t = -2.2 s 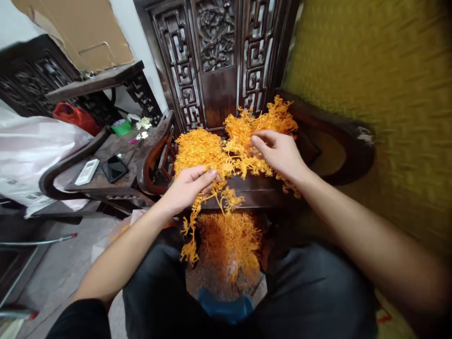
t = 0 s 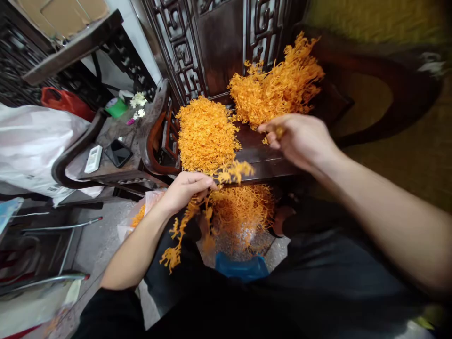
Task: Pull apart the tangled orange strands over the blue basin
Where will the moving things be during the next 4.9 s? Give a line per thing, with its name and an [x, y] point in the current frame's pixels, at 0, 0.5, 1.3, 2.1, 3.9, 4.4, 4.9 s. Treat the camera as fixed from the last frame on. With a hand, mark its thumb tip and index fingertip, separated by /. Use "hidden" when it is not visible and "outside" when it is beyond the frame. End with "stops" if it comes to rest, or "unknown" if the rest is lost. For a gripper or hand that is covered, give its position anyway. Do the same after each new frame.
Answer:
orange plastic flower sprig: [203, 193] [223, 176] [178, 186] [198, 188] [202, 184] [226, 166] [222, 163]
handful of small orange plastic florets: [275, 133] [275, 140] [274, 154] hidden hidden [285, 139] hidden
left hand: [215, 181]/[215, 194] [222, 174]/[212, 192] [183, 168]/[181, 180] [197, 176]/[195, 183] [203, 146]/[206, 157] [219, 163]/[198, 170] [219, 162]/[196, 168]
right hand: [272, 115]/[275, 117] [245, 157]/[252, 173] [264, 166]/[284, 175] [208, 181]/[228, 198] [265, 119]/[270, 143] [271, 130]/[259, 124] [237, 167]/[230, 160]

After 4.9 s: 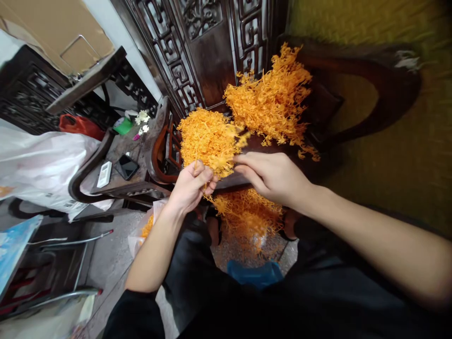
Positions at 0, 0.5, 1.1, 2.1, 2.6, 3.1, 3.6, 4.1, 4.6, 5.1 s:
orange plastic flower sprig: [220, 169] [220, 173] [197, 182] [212, 170] [199, 190] [218, 185] [202, 196] [180, 188] [186, 191] [215, 184]
handful of small orange plastic florets: hidden hidden hidden [260, 160] [276, 133] [267, 138] [259, 142] hidden hidden hidden
left hand: [216, 168]/[197, 175] [216, 166]/[204, 176] [201, 169]/[181, 180] [213, 175]/[194, 186] [207, 179]/[182, 189] [220, 196]/[196, 198] [206, 173]/[184, 181] [183, 164]/[168, 178] [169, 155]/[169, 168] [224, 175]/[221, 174]
right hand: [234, 172]/[228, 166] [216, 198]/[220, 178] [249, 146]/[253, 151] [242, 142]/[234, 145] [268, 111]/[269, 122] unknown

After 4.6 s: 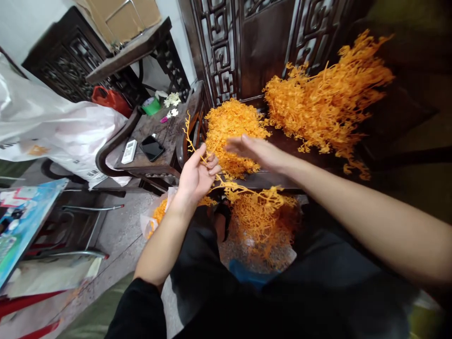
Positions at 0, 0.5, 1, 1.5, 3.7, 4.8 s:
orange plastic flower sprig: [220, 183] [257, 182] [257, 178] [234, 169] [227, 179] [238, 165]
left hand: [210, 141]/[205, 155] [270, 174]/[261, 172] [263, 160]/[247, 168] [242, 156]/[231, 164] [239, 169]/[218, 168] [249, 156]/[223, 159]
right hand: [240, 133]/[227, 140] [262, 189]/[256, 189] [271, 155]/[270, 144] [274, 148]/[268, 145] [328, 109]/[331, 127] [294, 112]/[265, 132]

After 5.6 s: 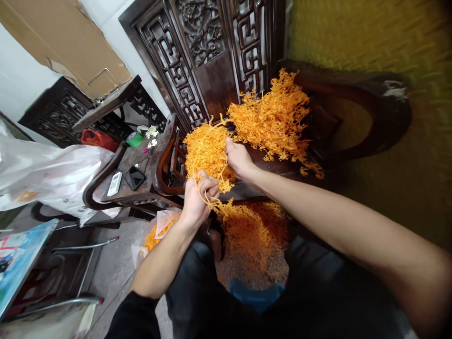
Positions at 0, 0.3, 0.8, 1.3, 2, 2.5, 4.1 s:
orange plastic flower sprig: [212, 188] [185, 182] [178, 185] [172, 184] [169, 189] [183, 185] [170, 175]
left hand: [222, 182]/[200, 187] [202, 183]/[183, 190] [193, 181]/[178, 189] [188, 182]/[176, 189] [193, 182]/[180, 192] [204, 184]/[186, 190] [175, 159]/[178, 178]

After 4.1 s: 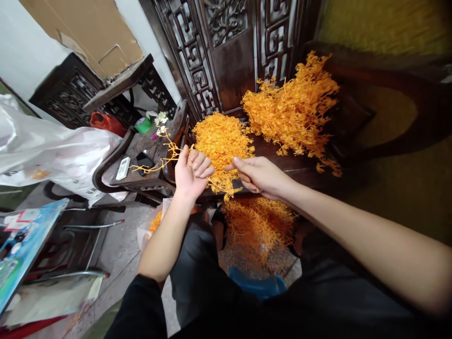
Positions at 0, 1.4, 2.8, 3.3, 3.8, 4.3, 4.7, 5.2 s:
orange plastic flower sprig: [182, 160] [174, 169] [171, 169] [165, 176] [170, 173] [144, 168] [147, 166] [132, 173]
left hand: [188, 144]/[190, 163] [175, 151]/[172, 170] [166, 150]/[166, 170] [160, 154]/[162, 176] [163, 152]/[166, 172] [143, 152]/[154, 173] [145, 148]/[158, 171] [132, 156]/[146, 177]
right hand: [228, 159]/[234, 176] [255, 130]/[260, 141] [223, 179]/[219, 187] [257, 131]/[266, 141] [210, 195]/[218, 201] [227, 189]/[227, 195] [212, 193]/[220, 204] [218, 195]/[217, 198]

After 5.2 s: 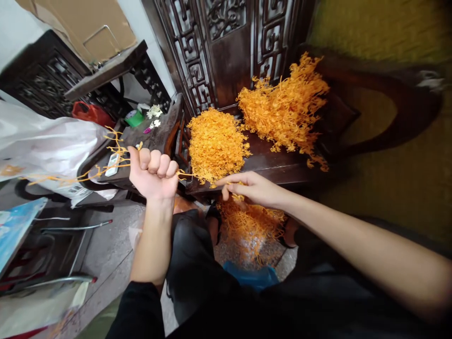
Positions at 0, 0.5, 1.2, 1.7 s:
orange plastic flower sprig: [131, 166] [116, 176] [206, 204] hidden
left hand: [131, 147]/[147, 170] [93, 158]/[114, 177] [209, 208]/[204, 204] unknown
right hand: [223, 188]/[220, 192] [228, 208]/[242, 217] [204, 138]/[210, 135] [210, 128]/[225, 92]

